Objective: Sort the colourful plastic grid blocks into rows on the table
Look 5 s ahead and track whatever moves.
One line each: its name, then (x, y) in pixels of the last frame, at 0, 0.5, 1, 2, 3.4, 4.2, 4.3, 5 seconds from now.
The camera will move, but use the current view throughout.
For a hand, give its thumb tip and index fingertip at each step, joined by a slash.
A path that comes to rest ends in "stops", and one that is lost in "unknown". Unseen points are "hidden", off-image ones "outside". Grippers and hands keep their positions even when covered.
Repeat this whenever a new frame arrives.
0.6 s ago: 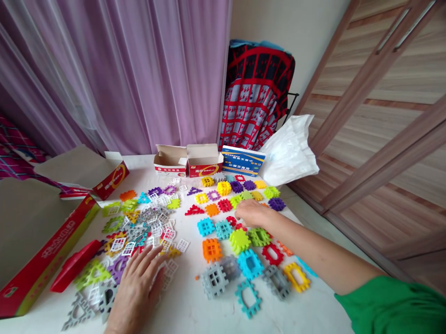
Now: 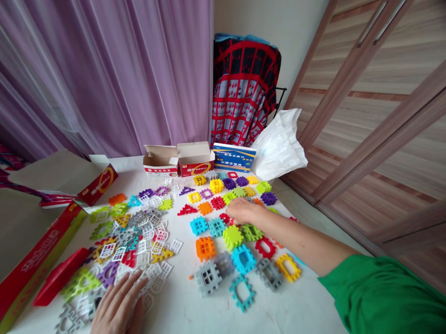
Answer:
grey triangular grid block: hidden hidden hidden hidden (135, 287) (180, 224) stops
left hand: (138, 302)/(147, 278) (138, 301)/(147, 281) (127, 305)/(136, 284) (46, 309)/(59, 293) (139, 271)/(146, 267) (181, 220)/(178, 214) (180, 220)/(177, 217) (164, 230)/(168, 225)
right hand: (237, 222)/(235, 219) (227, 218)/(222, 216) (230, 220)/(225, 218) (137, 254)/(134, 250) (159, 258)/(156, 259) (225, 217)/(221, 215) (228, 220)/(224, 217) (227, 221)/(222, 218)

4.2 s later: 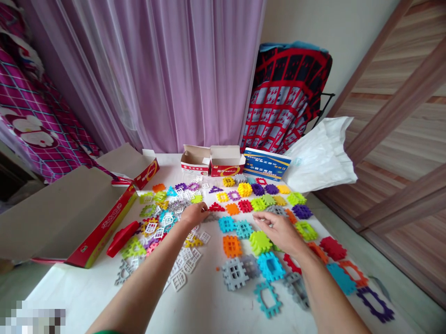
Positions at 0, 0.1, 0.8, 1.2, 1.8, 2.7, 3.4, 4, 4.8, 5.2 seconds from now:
grey square frame block: hidden hidden hidden hidden hidden (213, 221) (257, 209) (279, 224) (277, 256) (277, 249)
left hand: (209, 214)/(207, 208) (209, 213)/(206, 211) (196, 219)/(199, 216) (186, 257)/(190, 243) (185, 227)/(184, 226) (208, 222)/(207, 228) (210, 235)/(209, 233) (177, 227)/(175, 224) (273, 257)/(256, 258) (275, 251)/(258, 258)
right hand: (255, 218)/(250, 216) (259, 221)/(253, 218) (261, 221)/(254, 218) (264, 222)/(256, 218) (261, 224)/(254, 220) (233, 224)/(229, 210) (257, 210)/(252, 207) (280, 222)/(276, 219) (277, 249)/(272, 248) (276, 270)/(266, 245)

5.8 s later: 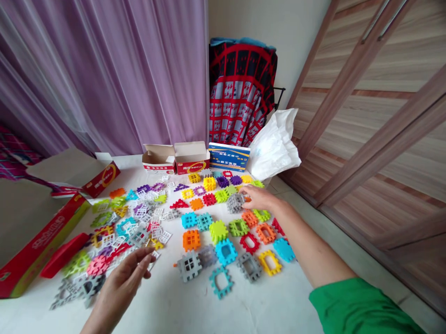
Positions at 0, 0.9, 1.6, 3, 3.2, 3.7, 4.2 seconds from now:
grey square frame block: (237, 196) (216, 214) (233, 204) stops
grey open frame block: hidden hidden hidden (138, 241) (139, 241) (178, 235) (195, 228)
left hand: (152, 256)/(153, 251) (211, 210)/(206, 216) (199, 212)/(201, 212) (141, 246)/(138, 235) (146, 244)/(139, 221) (175, 239)/(175, 222) (188, 228)/(187, 235)
right hand: (244, 205)/(238, 194) (215, 223)/(220, 207) (233, 212)/(238, 202) (222, 211)/(223, 207) (205, 223)/(204, 220) (187, 229)/(184, 233) (204, 232)/(206, 220)

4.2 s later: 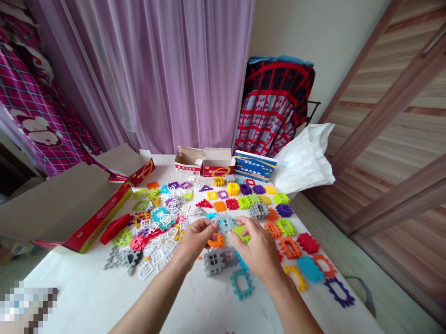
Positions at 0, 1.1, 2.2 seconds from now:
grey open frame block: (225, 225) (299, 251) (310, 262)
left hand: (221, 223)/(216, 230) (169, 250)/(167, 244) (169, 254)/(169, 245)
right hand: (233, 230)/(234, 220) (293, 257)/(300, 251) (310, 271)/(309, 265)

